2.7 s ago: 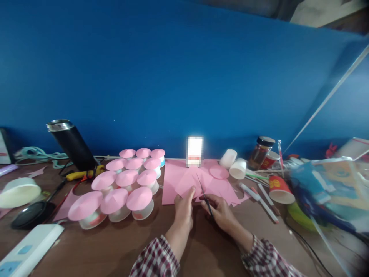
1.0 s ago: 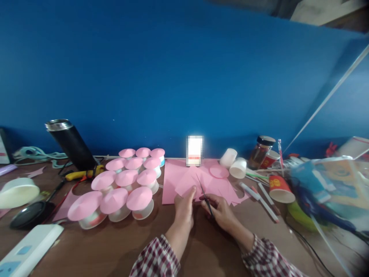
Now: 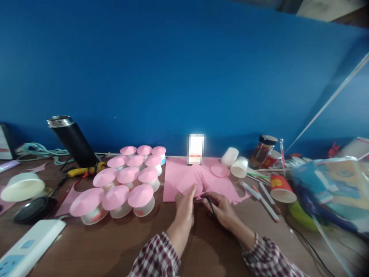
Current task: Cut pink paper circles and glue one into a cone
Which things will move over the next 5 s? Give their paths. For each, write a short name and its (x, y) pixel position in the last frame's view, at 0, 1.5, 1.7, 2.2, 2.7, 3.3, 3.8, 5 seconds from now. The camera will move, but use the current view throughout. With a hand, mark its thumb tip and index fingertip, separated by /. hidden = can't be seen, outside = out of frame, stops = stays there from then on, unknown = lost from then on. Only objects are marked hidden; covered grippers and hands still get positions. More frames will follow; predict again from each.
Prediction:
black-handled scissors: (208, 199) (211, 195) (210, 195) (211, 193) (214, 192) (214, 191) (226, 184) (225, 184)
pink paper piece: (190, 180) (194, 182) (193, 182) (195, 182) (197, 184) (197, 183) (203, 187) (204, 187)
left hand: (196, 184)/(191, 187) (200, 187)/(195, 189) (200, 186)/(194, 188) (198, 186)/(191, 188) (203, 188)/(196, 187) (200, 186)/(196, 188) (206, 192)/(204, 190) (205, 190)/(204, 187)
right hand: (203, 199)/(200, 199) (205, 198)/(205, 199) (204, 197)/(204, 199) (206, 195)/(207, 199) (209, 191)/(207, 193) (209, 191)/(206, 189) (217, 185)/(218, 179) (217, 184)/(218, 179)

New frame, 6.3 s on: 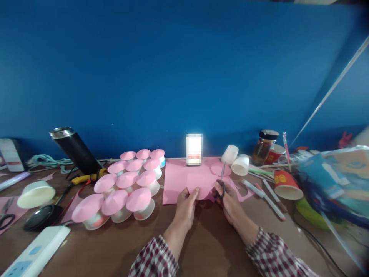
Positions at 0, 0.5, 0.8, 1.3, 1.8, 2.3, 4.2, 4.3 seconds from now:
black-handled scissors: (222, 183) (221, 182) (221, 181) (220, 182) (220, 182) (220, 182) hidden (234, 177)
pink paper piece: (199, 185) (198, 185) (198, 185) (199, 185) (198, 184) (198, 184) (189, 178) (188, 178)
left hand: (199, 186)/(199, 189) (199, 186)/(199, 188) (199, 186)/(199, 188) (199, 185)/(199, 188) (199, 186)/(199, 188) (198, 186)/(198, 189) (189, 183)/(188, 186) (188, 183)/(187, 186)

